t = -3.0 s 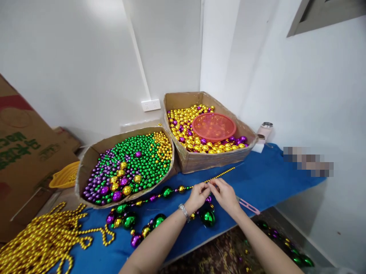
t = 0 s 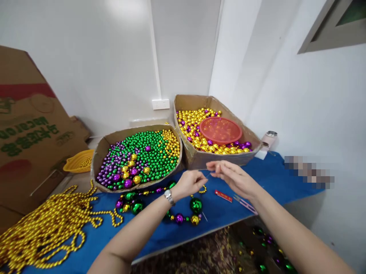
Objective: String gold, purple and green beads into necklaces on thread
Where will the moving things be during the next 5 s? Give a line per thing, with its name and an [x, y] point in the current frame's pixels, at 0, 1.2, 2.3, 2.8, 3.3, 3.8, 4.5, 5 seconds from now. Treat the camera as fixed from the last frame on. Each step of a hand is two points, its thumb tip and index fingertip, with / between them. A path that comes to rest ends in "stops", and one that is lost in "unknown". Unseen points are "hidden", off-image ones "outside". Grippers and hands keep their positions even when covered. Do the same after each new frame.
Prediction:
gold, purple and green bead necklace: [161, 205] [162, 210] [162, 212] [161, 211] [165, 214] [164, 211] stops
length of white thread: hidden [244, 177] [234, 178] [218, 183] [231, 186] [210, 186] [209, 190] [208, 181]
left hand: [206, 180]/[206, 186] [209, 183]/[203, 187] [201, 190]/[211, 187] [199, 186]/[200, 182] [200, 194]/[210, 190] [187, 187]/[186, 193] [186, 186]/[183, 194] [192, 168]/[193, 175]
right hand: [220, 165]/[216, 175] [173, 176]/[173, 175] [205, 183]/[197, 190] [203, 199]/[201, 206] [201, 194]/[192, 199] [206, 192]/[206, 201] [222, 182]/[222, 191] [216, 174]/[219, 175]

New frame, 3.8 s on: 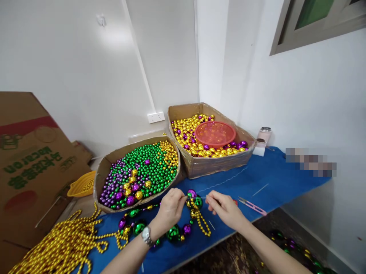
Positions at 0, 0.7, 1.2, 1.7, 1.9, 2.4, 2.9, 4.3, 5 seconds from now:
gold, purple and green bead necklace: [166, 222] [165, 221] [164, 221] [162, 222] [162, 222] [165, 199] [163, 169] [185, 215] [180, 218]
length of white thread: [209, 190] [207, 194] [204, 186] [203, 181] hidden hidden hidden hidden hidden
left hand: [186, 195]/[186, 202] [184, 194]/[183, 202] [187, 175]/[189, 182] [187, 170]/[189, 178] [187, 169]/[189, 177] [181, 124]/[180, 134] [144, 65]/[155, 81] [185, 171]/[184, 178] [185, 174]/[184, 180]
right hand: [205, 197]/[207, 206] [218, 185]/[220, 194] [210, 178]/[215, 178] [209, 175]/[213, 165] [203, 181]/[198, 173] [195, 142]/[205, 147] [180, 98]/[198, 102] [203, 181]/[207, 188] [204, 191]/[199, 188]

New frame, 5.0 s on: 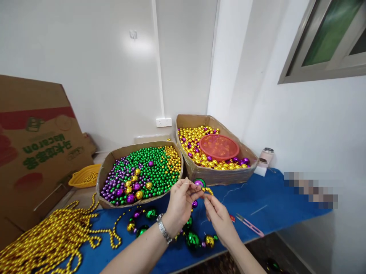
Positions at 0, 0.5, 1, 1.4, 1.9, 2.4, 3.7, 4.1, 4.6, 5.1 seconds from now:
gold, purple and green bead necklace: [182, 221] [182, 219] [180, 219] [175, 225] [177, 224] stops
length of white thread: hidden [214, 187] [219, 198] [220, 194] [203, 183] [211, 188] [215, 189] stops
left hand: [192, 179]/[189, 185] [199, 184]/[195, 192] [189, 177]/[187, 184] [191, 188]/[190, 195] [196, 203]/[192, 211] [188, 195]/[187, 203] [188, 202]/[188, 202] [185, 202]/[186, 204] [188, 208]/[191, 202] [169, 193]/[168, 203]
right hand: [207, 199]/[201, 196] [204, 194]/[199, 184] [186, 230]/[184, 209] [188, 205]/[188, 200] [195, 169]/[194, 172] [194, 202]/[193, 206] [193, 198]/[194, 204] [189, 195]/[190, 200] [188, 200]/[189, 208] [209, 193]/[205, 200]

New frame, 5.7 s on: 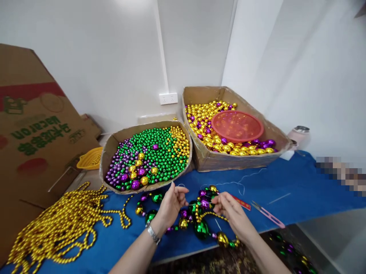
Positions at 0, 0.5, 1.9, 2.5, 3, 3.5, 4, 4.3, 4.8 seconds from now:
gold, purple and green bead necklace: [188, 219] [189, 222] [187, 220] [188, 219] [187, 219] [188, 222] [186, 215] [184, 209] [181, 215]
pink thread snips: [269, 215] [269, 215] [269, 215] [269, 215] [269, 215] [269, 215] [272, 215] [274, 215] [240, 199]
length of white thread: [233, 183] [249, 188] [239, 188] [237, 187] [241, 187] [254, 191] [224, 181] [253, 187] [243, 187]
left hand: [174, 182]/[186, 191] [203, 193]/[203, 203] [191, 188]/[192, 195] [188, 189]/[185, 196] [201, 195]/[204, 200] [219, 211]/[218, 201] [209, 199]/[208, 191] [183, 176]/[180, 166] [208, 205]/[209, 191]
right hand: [221, 196]/[218, 202] [199, 185]/[196, 187] [210, 197]/[210, 202] [229, 194]/[231, 204] [206, 204]/[207, 202] [206, 178]/[205, 188] [228, 161]/[222, 168] [261, 196]/[261, 196] [245, 202]/[238, 198]

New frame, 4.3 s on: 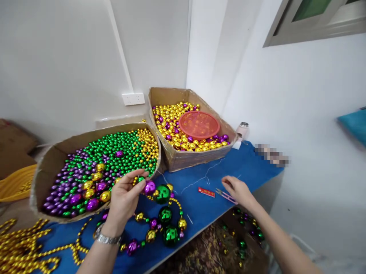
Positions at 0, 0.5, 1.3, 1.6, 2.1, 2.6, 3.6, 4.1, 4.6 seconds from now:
gold, purple and green bead necklace: [150, 217] [147, 225] [146, 228] [148, 224] [146, 224] [146, 230] [145, 231] [147, 229] [142, 244]
pink thread snips: [227, 196] [203, 190] [178, 202] [205, 186] [231, 195] stops
red lighter: [206, 193] [206, 193] [206, 193] [206, 193] [202, 192] [180, 199] [177, 197] [203, 201] [198, 191]
left hand: [147, 182]/[144, 172] [175, 205]/[175, 191] [178, 212]/[179, 192] [166, 202]/[165, 182] [170, 204]/[168, 182] [177, 213]/[175, 186] [177, 215]/[174, 184] [176, 190]/[176, 175] [170, 149]/[164, 131]
right hand: [219, 183]/[220, 183] [207, 192]/[203, 190] [178, 204]/[176, 208] [203, 187]/[200, 186] [205, 190]/[203, 188] [182, 196]/[182, 200] [174, 195]/[177, 199] [191, 200]/[192, 195] [193, 193]/[193, 187]

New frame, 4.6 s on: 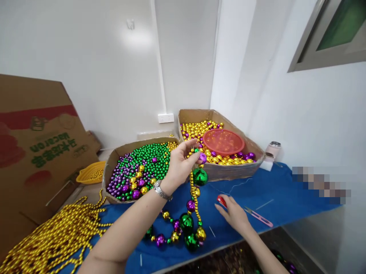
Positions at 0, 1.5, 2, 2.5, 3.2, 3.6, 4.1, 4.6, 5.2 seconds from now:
red lighter: [222, 201] [226, 217] stops
length of white thread: [232, 188] [232, 188] [232, 188] [232, 188] [232, 188] [232, 188] [192, 223] [188, 220] [188, 198]
long strand of small gold beads: [51, 236] [51, 236] [51, 236] [51, 236] [51, 236] [51, 236] [51, 236] [66, 232] [66, 229]

